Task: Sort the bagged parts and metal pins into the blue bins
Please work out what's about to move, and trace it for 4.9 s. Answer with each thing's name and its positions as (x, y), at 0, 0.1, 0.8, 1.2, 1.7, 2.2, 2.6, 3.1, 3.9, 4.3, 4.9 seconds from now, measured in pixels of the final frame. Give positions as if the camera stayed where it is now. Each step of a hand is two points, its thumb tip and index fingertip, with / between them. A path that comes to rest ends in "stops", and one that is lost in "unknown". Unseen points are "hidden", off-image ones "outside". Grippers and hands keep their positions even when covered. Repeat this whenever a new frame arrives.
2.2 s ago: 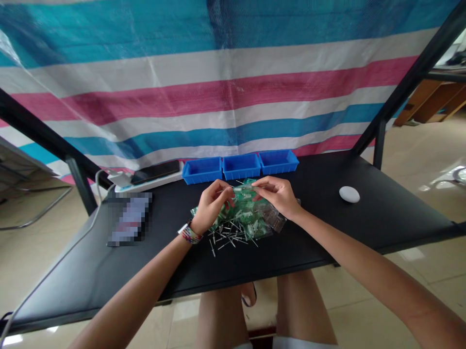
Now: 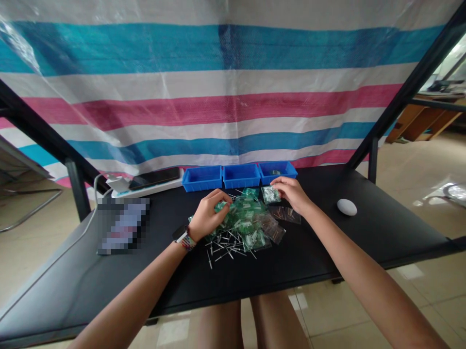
small clear bag of green parts: (272, 195) (269, 190) (237, 195) (238, 198) (240, 195) (241, 195) (240, 195) (239, 194) (242, 194) (244, 194) (254, 181)
left hand: (229, 204)/(232, 205) (229, 203)/(232, 204) (231, 195)/(227, 203) (234, 198)/(229, 204) (232, 197)/(230, 196) (236, 201)/(232, 194) (234, 200)/(227, 188) (233, 199)/(226, 188) (235, 199)/(236, 198) (239, 201)/(232, 192) (234, 200)/(234, 198)
right hand: (272, 185)/(271, 185) (271, 183)/(271, 182) (245, 195)/(245, 191) (242, 199)/(247, 199) (249, 193)/(246, 191) (253, 193)/(247, 194) (253, 194)/(248, 197) (254, 195)/(251, 193) (250, 199)/(252, 197) (250, 201)/(256, 195) (262, 181)/(265, 183)

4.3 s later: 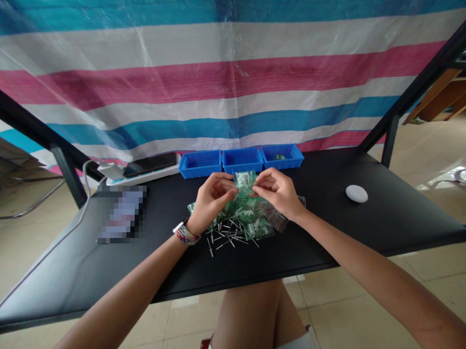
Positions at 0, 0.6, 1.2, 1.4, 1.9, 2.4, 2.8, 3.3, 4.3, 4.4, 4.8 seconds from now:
small clear bag of green parts: (245, 182) (256, 167) (277, 158) stops
small clear bag of green parts: hidden hidden (253, 181) (253, 181) (253, 181) (255, 181) (259, 179) (240, 182) stops
left hand: (240, 190)/(232, 179) (234, 188)/(234, 186) (229, 188)/(231, 188) (229, 188)/(231, 189) (229, 190)/(232, 190) (229, 190)/(232, 190) (229, 187)/(232, 189) (234, 186)/(232, 192) (233, 186)/(232, 185) (233, 186)/(233, 195) (237, 190)/(234, 196)
right hand: (251, 189)/(258, 182) (265, 167)/(269, 169) (266, 176)/(259, 176) (261, 183)/(252, 180) (263, 182)/(254, 180) (264, 185)/(258, 184) (268, 173)/(264, 176) (249, 182)/(252, 183) (253, 182)/(253, 180) (251, 183)/(252, 181) (248, 185)/(252, 178)

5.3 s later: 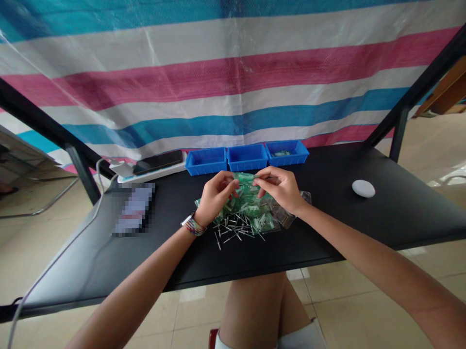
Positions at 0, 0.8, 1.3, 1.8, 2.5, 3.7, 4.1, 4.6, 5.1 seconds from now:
small clear bag of green parts: (245, 181) (243, 177) (258, 158) (282, 153) stops
left hand: (241, 181)/(237, 182) (239, 181)/(236, 190) (233, 178)/(238, 185) (230, 176)/(234, 183) (232, 177)/(235, 185) (239, 179)/(235, 185) (239, 180)/(235, 183) (236, 178)/(233, 177) (238, 181)/(233, 179)
right hand: (254, 180)/(256, 181) (255, 180)/(247, 180) (271, 163)/(264, 161) (273, 166)/(269, 166) (252, 188)/(245, 186) (252, 180)/(253, 174) (252, 182)/(253, 180) (260, 178)/(253, 175) (259, 181)/(252, 184)

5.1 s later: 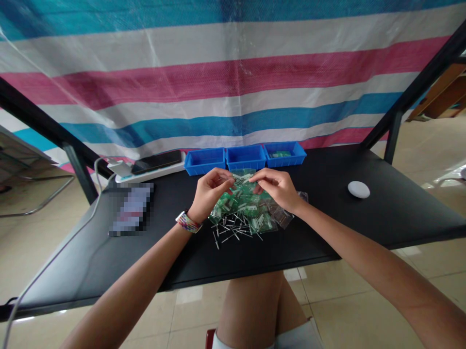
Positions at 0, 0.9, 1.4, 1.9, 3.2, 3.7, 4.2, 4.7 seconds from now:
small clear bag of green parts: (242, 180) (276, 155) (281, 154) (281, 154) (281, 154) (281, 154) (281, 154) hidden
small clear bag of green parts: hidden hidden (254, 187) (253, 178) (244, 181) (244, 175) (243, 180) (256, 163)
left hand: (237, 181)/(231, 179) (230, 178)/(232, 177) (229, 178)/(232, 179) (230, 178)/(233, 178) (238, 181)/(238, 182) (237, 180)/(235, 169) (241, 185)/(236, 180) (233, 179)/(236, 177)
right hand: (257, 181)/(250, 184) (279, 160)/(274, 152) (258, 189)/(251, 187) (259, 174)/(254, 176) (253, 178)/(249, 175) (258, 179)/(248, 178) (250, 181)/(253, 178) (263, 165)/(266, 167)

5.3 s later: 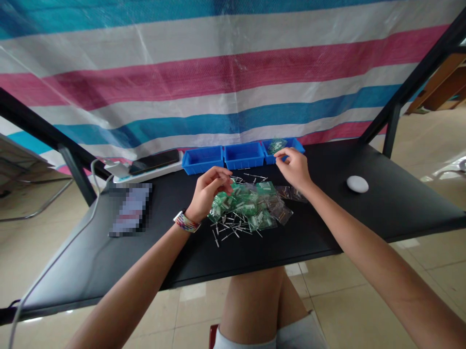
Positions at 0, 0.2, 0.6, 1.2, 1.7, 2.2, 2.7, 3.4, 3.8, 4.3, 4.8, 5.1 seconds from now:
small clear bag of green parts: hidden hidden hidden (258, 187) (265, 185) (245, 179) (243, 180) (242, 173) (243, 177) (242, 175) (282, 151) (282, 151)
left hand: (228, 178)/(231, 176) (228, 178)/(231, 176) (229, 179)/(231, 178) (229, 179)/(231, 180) (228, 178)/(229, 180) (240, 182)/(237, 185) (241, 184)/(234, 187) (236, 179)/(231, 174) (239, 182)/(233, 179) (238, 181)/(232, 178) (227, 177)/(229, 177) (227, 177)/(228, 178)
right hand: (278, 160)/(274, 158) (277, 160)/(271, 150) (272, 161)/(272, 148) (263, 191)/(258, 186) (268, 181)/(266, 184) (252, 173)/(252, 173) (249, 180)/(251, 180) (255, 176)/(251, 174) (256, 177)/(251, 182) (256, 177)/(248, 178) (300, 149)/(292, 144) (296, 152)/(289, 149)

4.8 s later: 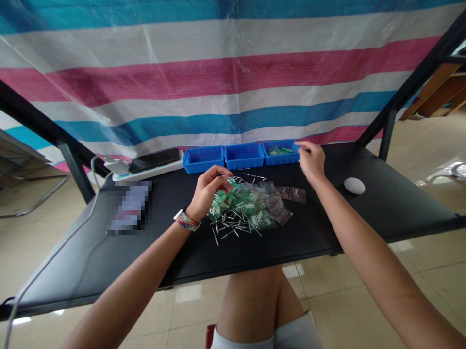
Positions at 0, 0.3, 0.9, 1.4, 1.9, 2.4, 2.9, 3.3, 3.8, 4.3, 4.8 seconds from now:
small clear bag of green parts: hidden hidden (248, 201) (248, 201) (246, 180) (240, 176) stops
left hand: (228, 175)/(230, 176) (228, 176)/(229, 177) (232, 181)/(233, 180) (232, 182)/(233, 181) (241, 184)/(237, 189) (236, 177)/(231, 180) (237, 178)/(233, 180) (244, 186)/(238, 186) (244, 186)/(238, 187) (239, 180)/(237, 186) (245, 184)/(238, 188)
right hand: (299, 150)/(292, 145) (295, 153)/(288, 151) (247, 213)/(245, 199) (248, 208)/(239, 201) (248, 190)/(246, 169) (257, 178)/(246, 166) (257, 177)/(247, 176) (251, 184)/(251, 175) (247, 184)/(252, 181) (255, 181)/(247, 181) (249, 179)/(250, 178)

